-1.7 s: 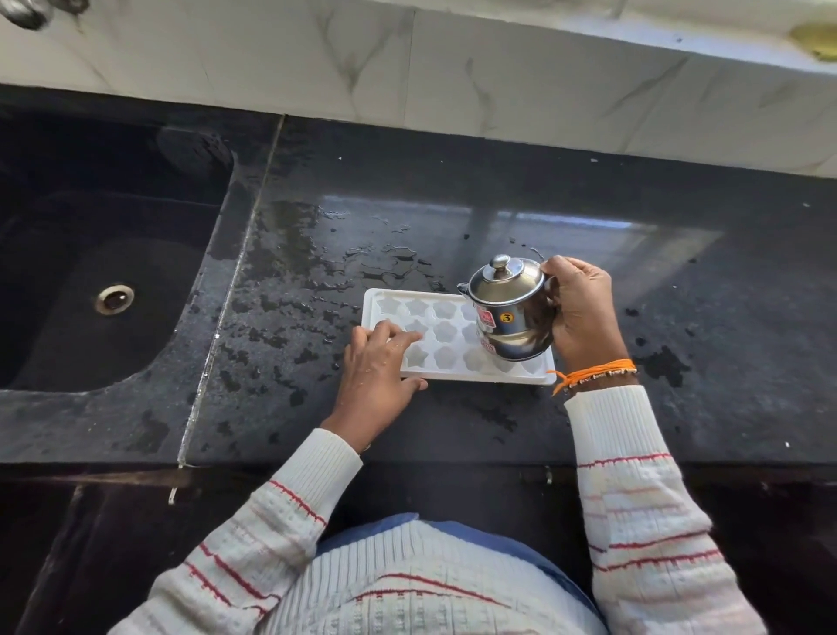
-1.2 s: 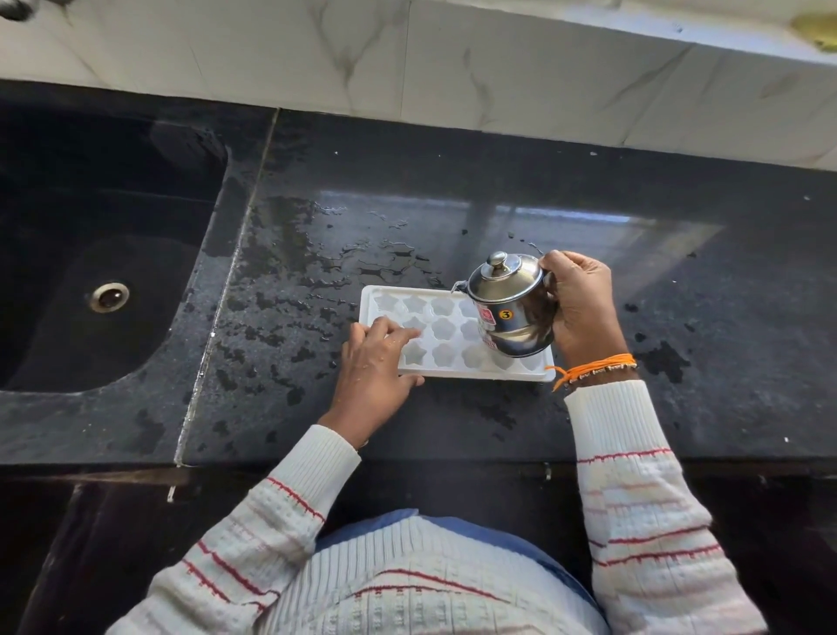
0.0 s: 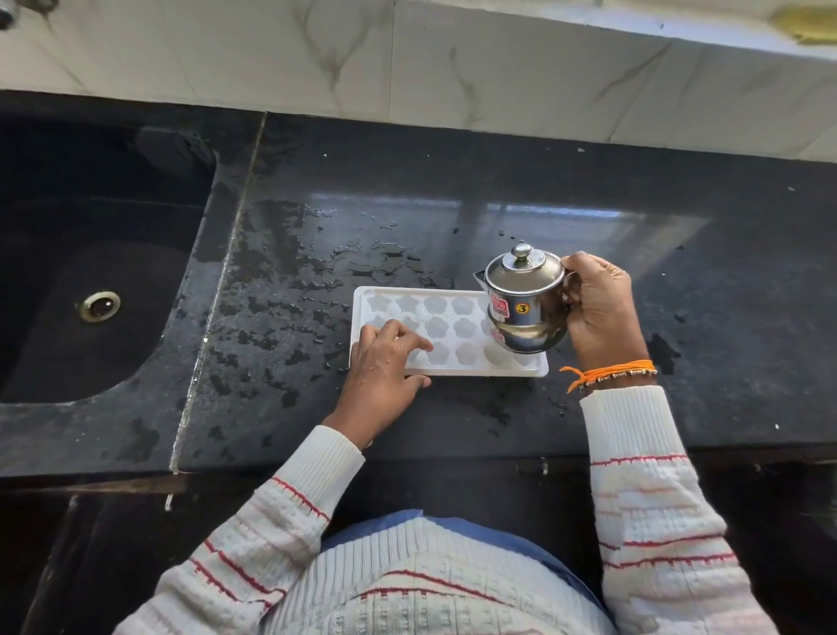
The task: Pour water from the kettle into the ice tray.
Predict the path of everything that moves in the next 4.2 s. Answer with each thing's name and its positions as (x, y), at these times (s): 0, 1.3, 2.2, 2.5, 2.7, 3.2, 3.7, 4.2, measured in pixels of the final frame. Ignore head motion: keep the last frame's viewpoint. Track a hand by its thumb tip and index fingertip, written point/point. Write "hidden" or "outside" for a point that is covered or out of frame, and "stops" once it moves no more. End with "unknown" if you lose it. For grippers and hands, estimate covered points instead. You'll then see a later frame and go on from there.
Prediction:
steel kettle with lid: (526, 300) (536, 309) (566, 310) (566, 314) (565, 315) (564, 315) (563, 312) (575, 313)
left hand: (429, 373)/(433, 340) (438, 372)/(445, 342) (450, 368)/(463, 343) (452, 369)/(464, 342) (450, 369)/(463, 342) (451, 369)/(462, 344) (455, 359)/(459, 341) (468, 362)/(475, 345)
right hand: (562, 257)/(565, 263) (566, 261)/(560, 266) (602, 268)/(604, 272) (597, 270)/(602, 277) (597, 271)/(601, 279) (595, 270)/(601, 280) (596, 267)/(596, 270) (614, 274)/(619, 276)

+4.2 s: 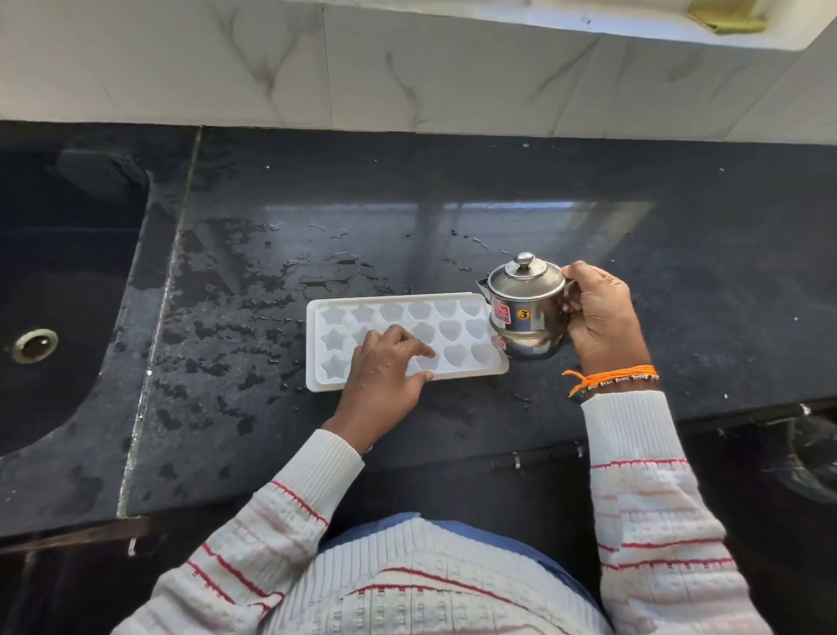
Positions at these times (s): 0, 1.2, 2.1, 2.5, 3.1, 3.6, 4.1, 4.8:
steel kettle with lid: (527, 308) (537, 313) (543, 321) (542, 328) (544, 329) (539, 328) (519, 324) (522, 324)
left hand: (429, 367)/(435, 349) (422, 358)/(426, 344) (431, 370)/(446, 350) (425, 368)/(445, 349) (421, 373)/(438, 354) (423, 382)/(434, 339) (414, 380)/(426, 350) (412, 380)/(424, 349)
right hand: (560, 266)/(564, 269) (561, 268)/(561, 276) (575, 285)/(576, 288) (565, 287)/(565, 300) (571, 288)/(569, 297) (571, 287)/(567, 288) (540, 277)/(540, 288) (544, 274)/(543, 287)

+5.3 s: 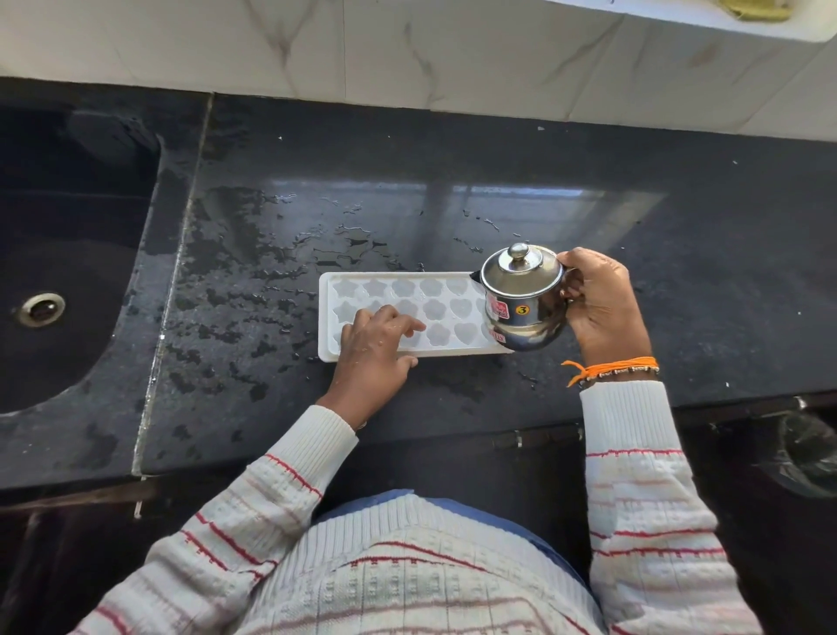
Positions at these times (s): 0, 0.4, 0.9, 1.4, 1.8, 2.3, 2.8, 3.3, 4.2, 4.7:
steel kettle with lid: (523, 297) (509, 301) (510, 301) (509, 300) (510, 298) (483, 298) (475, 296) (478, 295) (450, 295) (448, 297)
left hand: (413, 352)/(422, 320) (404, 357)/(412, 325) (401, 356)/(408, 326) (398, 357)/(407, 328) (397, 349)/(405, 324) (387, 350)/(395, 321) (377, 355)/(383, 326) (376, 354)/(382, 326) (361, 358)/(369, 331) (360, 354)/(366, 326)
right hand: (556, 254)/(553, 259) (532, 252)/(537, 265) (527, 254)/(535, 269) (527, 254)/(533, 268) (538, 251)/(537, 257) (502, 245)/(502, 257) (491, 247)/(497, 261) (495, 244)/(498, 260) (463, 240)/(461, 253) (459, 242)/(457, 257)

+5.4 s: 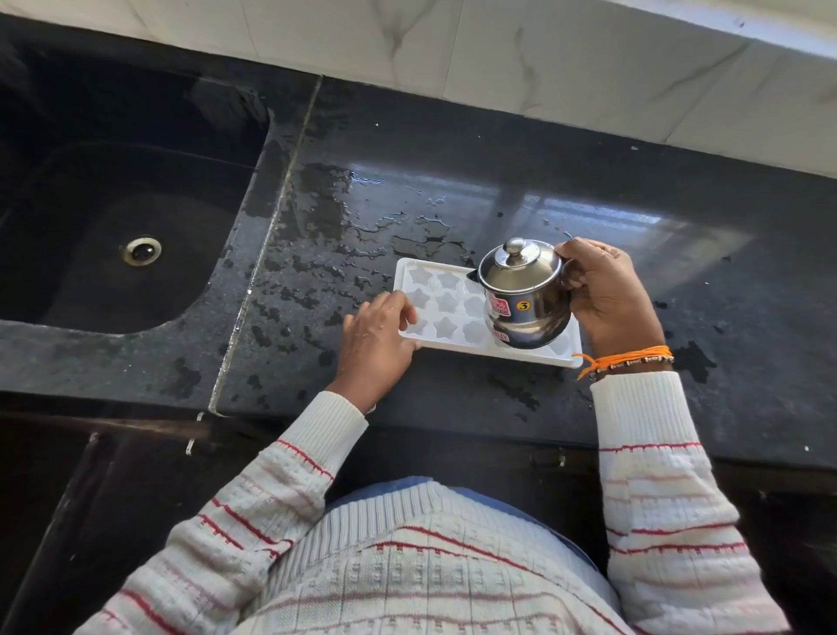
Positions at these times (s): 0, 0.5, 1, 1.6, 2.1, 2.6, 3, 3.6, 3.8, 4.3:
steel kettle with lid: (524, 293) (498, 287) (494, 287) (494, 291) (492, 299) (491, 300) (494, 303) (505, 303) (519, 308) (524, 312)
left hand: (417, 339)/(411, 321) (407, 338)/(403, 324) (403, 337)/(399, 322) (404, 336)/(395, 325) (409, 338)/(397, 327) (408, 339)/(397, 327) (409, 342)/(397, 329) (412, 339)/(399, 329) (421, 342)/(415, 322) (426, 341)/(426, 312)
right hand: (557, 244)/(559, 258) (517, 232)/(515, 246) (510, 231)/(504, 243) (518, 237)/(521, 249) (507, 246)/(505, 259) (500, 247)/(501, 263) (502, 247)/(504, 264) (531, 252)/(540, 273) (542, 257)/(549, 276) (539, 262)/(543, 272)

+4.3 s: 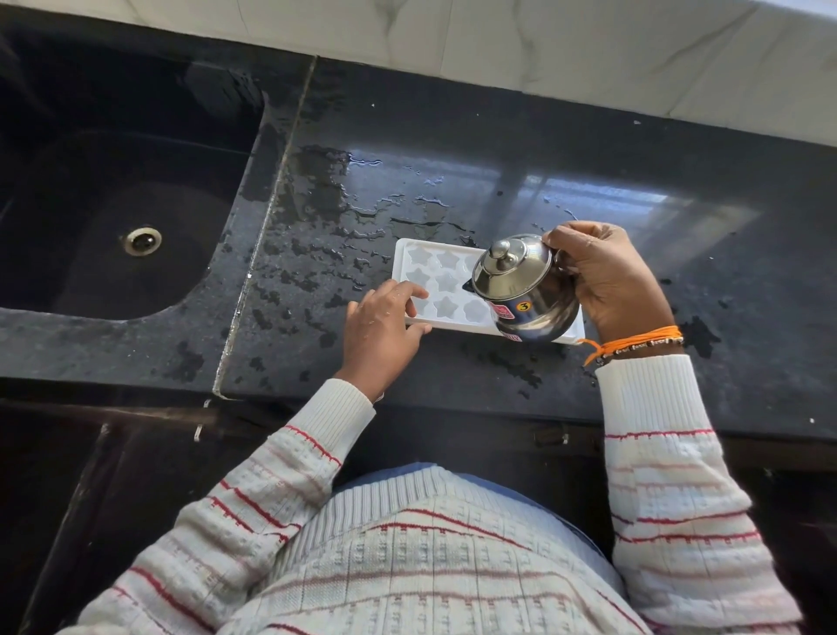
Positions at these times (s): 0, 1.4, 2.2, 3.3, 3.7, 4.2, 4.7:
steel kettle with lid: (524, 287) (533, 287) (561, 303) (569, 304) (588, 306) (593, 304) (596, 305)
left hand: (427, 320)/(426, 292) (437, 321)/(437, 293) (454, 325)/(458, 295) (461, 322)/(465, 299) (475, 322)/(480, 298) stops
right hand: (539, 236)/(544, 245) (559, 239)/(574, 252) (573, 255)/(586, 265) (599, 256)/(608, 261) (606, 258)/(616, 265) (603, 256)/(620, 274) (612, 256)/(621, 269)

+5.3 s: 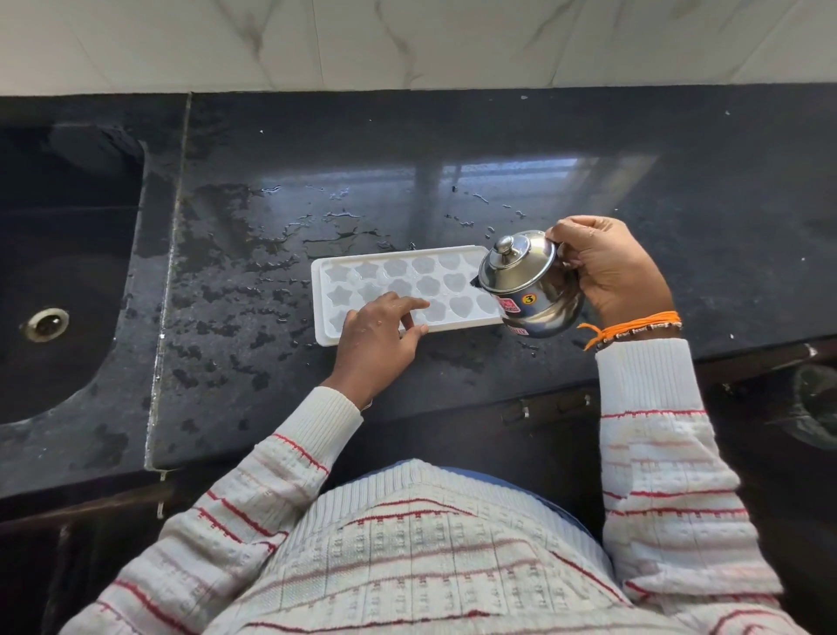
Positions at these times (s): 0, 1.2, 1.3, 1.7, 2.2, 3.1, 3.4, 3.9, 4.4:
steel kettle with lid: (530, 283) (544, 292) (543, 292) (547, 293) (563, 300) (568, 298) (568, 297) (568, 267) (562, 260)
left hand: (426, 319)/(429, 296) (439, 330)/(445, 303) (439, 329)/(445, 302) (446, 331)/(454, 307) (463, 336)/(473, 313) (464, 336)/(475, 314) (465, 335)/(474, 316) (452, 326)/(460, 316) (440, 328)/(448, 318)
right hand: (543, 232)/(552, 241) (550, 243)/(560, 252) (551, 242)/(560, 252) (574, 244)/(577, 249) (575, 253)/(592, 264) (582, 249)/(595, 261) (587, 248)/(593, 255) (610, 249)/(623, 261) (601, 270)/(594, 287)

